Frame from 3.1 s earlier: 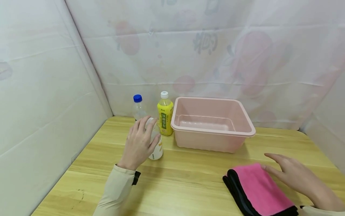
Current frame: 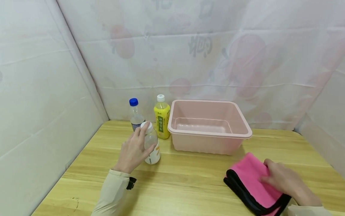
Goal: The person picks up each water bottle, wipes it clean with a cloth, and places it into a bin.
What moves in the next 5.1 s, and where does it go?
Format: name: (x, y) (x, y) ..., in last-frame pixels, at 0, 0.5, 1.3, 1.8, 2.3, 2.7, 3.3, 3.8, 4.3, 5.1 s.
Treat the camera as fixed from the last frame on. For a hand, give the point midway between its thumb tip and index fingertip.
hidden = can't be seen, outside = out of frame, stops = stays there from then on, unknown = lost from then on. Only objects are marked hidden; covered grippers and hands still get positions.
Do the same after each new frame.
pink cloth with black trim: (255, 184) (259, 171) (254, 176) (251, 174) (249, 170) (248, 166) (245, 163) (233, 157) (221, 151) (204, 147)
right hand: (268, 176) (277, 165) (257, 182) (256, 182) unknown

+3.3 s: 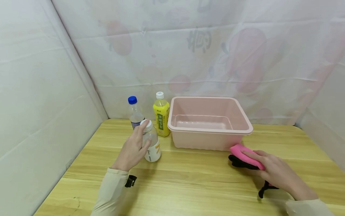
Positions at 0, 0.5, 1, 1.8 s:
pink cloth with black trim: (246, 160) (234, 153) (222, 149) (204, 145)
right hand: (258, 162) (247, 157) (234, 151) (216, 146)

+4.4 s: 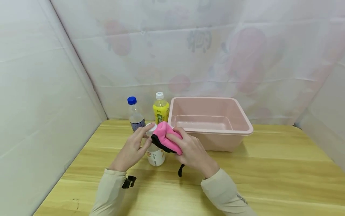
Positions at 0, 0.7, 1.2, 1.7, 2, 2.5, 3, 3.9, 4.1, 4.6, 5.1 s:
clear bottle with white cap and white-orange label: hidden (154, 147) (155, 147) (158, 149) (160, 151) stops
pink cloth with black trim: hidden (168, 150) (169, 162) (174, 156) (177, 137) (174, 143) (173, 147) (175, 166) (176, 161) (176, 140) (174, 140)

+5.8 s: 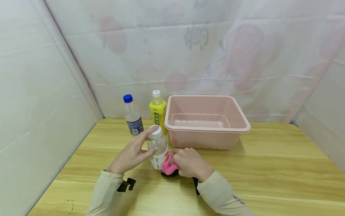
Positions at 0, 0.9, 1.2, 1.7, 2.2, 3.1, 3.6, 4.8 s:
pink cloth with black trim: (170, 165) (172, 137) (171, 137) (173, 146) (171, 166) (171, 137) (169, 140) (175, 164)
right hand: (183, 168) (180, 138) (179, 138) (183, 152) (182, 168) (178, 137) (181, 143) (189, 164)

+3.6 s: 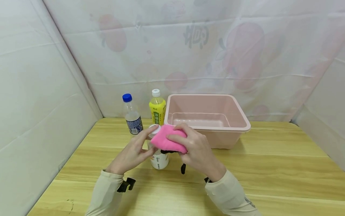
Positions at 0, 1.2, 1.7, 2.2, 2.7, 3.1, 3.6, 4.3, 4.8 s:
pink cloth with black trim: (169, 139) (175, 163) (186, 150) (177, 132) (172, 139) (174, 150) (172, 167) (173, 140) (170, 138)
right hand: (181, 142) (189, 163) (195, 152) (185, 135) (181, 144) (187, 155) (183, 167) (179, 139) (179, 139)

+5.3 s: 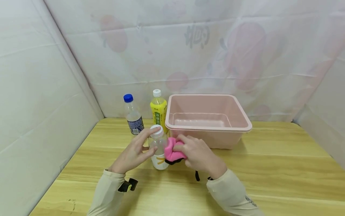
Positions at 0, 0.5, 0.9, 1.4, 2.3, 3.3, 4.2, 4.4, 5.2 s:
pink cloth with black trim: (174, 151) (173, 164) (173, 150) (172, 138) hidden (173, 137) (173, 160) (171, 168) (184, 158)
right hand: (186, 155) (185, 164) (182, 147) (181, 137) unknown

